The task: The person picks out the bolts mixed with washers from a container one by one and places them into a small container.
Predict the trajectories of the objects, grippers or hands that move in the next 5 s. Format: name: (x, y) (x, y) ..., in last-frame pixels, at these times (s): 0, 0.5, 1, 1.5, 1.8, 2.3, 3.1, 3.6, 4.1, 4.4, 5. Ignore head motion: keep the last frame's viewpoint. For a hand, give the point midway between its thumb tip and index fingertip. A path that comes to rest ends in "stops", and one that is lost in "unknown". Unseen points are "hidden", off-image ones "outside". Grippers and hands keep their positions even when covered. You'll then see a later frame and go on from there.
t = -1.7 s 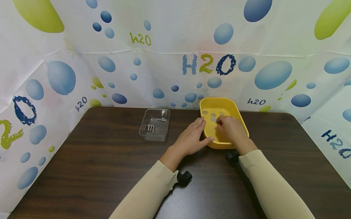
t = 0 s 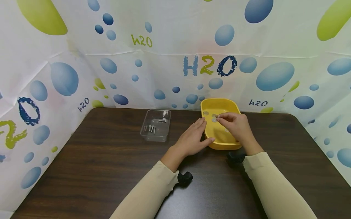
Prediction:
small silver bolt: (217, 117) (212, 115) (199, 116) (181, 118) (171, 119) (161, 122) (157, 128) (155, 131) (154, 133) (154, 133) hidden
left hand: (206, 130) (200, 126) (185, 122) (165, 119) (154, 120) (144, 124) stops
right hand: (212, 118) (208, 117) (194, 118) (175, 120) (167, 122) (157, 125) (152, 130) (151, 132) stops

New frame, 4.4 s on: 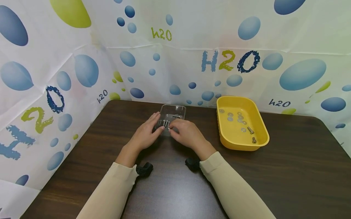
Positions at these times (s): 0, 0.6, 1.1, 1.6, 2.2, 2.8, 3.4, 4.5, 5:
right hand: (165, 129) (165, 129) (165, 130) (165, 129) (165, 128) (176, 121) (210, 118) (239, 127) (242, 131)

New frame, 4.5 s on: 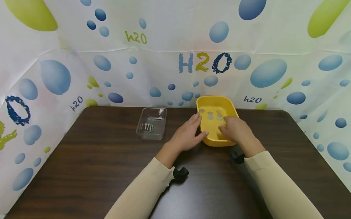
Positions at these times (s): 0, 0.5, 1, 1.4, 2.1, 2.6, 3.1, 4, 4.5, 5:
long silver bolt: hidden hidden (223, 127) (219, 127) (218, 128) (217, 125) (215, 124) (214, 119) (212, 117) (203, 115)
right hand: (218, 125) (221, 129) (220, 128) (216, 128) (214, 128) (212, 127) (211, 125) (210, 119) (207, 118) (198, 116)

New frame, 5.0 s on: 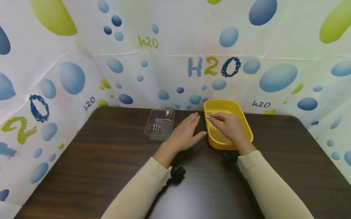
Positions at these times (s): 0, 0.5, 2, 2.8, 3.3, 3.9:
long silver bolt: (211, 117) (196, 117) (162, 118) (159, 124) (160, 126) hidden
left hand: (198, 124) (179, 119) unknown
right hand: (205, 119) (191, 118) (157, 119) (154, 125) stops

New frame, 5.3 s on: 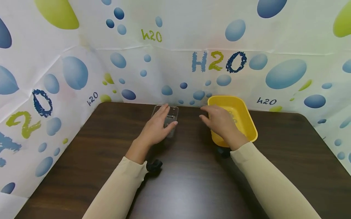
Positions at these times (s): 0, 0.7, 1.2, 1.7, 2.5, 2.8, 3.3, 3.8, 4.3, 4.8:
short silver bolt: hidden hidden hidden hidden hidden hidden (231, 129) (230, 127) (231, 125) (228, 122)
left hand: (169, 114) (204, 122) (211, 126) stops
right hand: (196, 112) (229, 120) (235, 134) (233, 135) (231, 134) (229, 134) (225, 131) (225, 129) (225, 127) (223, 125)

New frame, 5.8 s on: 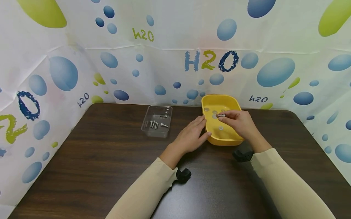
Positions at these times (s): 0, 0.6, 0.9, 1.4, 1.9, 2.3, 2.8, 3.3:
short silver bolt: (220, 116) (206, 112) (192, 111) (172, 115) (162, 119) (157, 124) hidden hidden
left hand: (204, 126) (190, 122) (171, 119) (149, 118) (142, 120) unknown
right hand: (214, 116) (199, 112) (184, 112) (166, 117) (156, 122) (152, 125) (152, 128) (153, 129)

